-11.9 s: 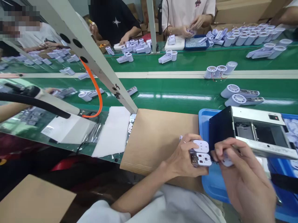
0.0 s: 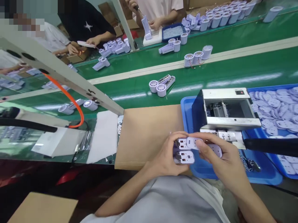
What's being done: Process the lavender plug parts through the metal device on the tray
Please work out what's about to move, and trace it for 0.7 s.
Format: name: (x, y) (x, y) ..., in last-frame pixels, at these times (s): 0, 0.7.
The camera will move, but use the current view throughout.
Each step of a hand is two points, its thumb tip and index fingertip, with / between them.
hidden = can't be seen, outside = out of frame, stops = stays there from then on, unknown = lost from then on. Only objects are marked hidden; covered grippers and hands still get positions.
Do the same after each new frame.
pair of lavender plastic housings: (183, 151) (182, 142)
lavender end cap: (194, 143) (184, 136)
lavender end cap: (215, 151) (208, 138)
left hand: (192, 164)/(187, 137) (192, 152)/(181, 141)
right hand: (195, 141)/(189, 139) (205, 139)/(198, 133)

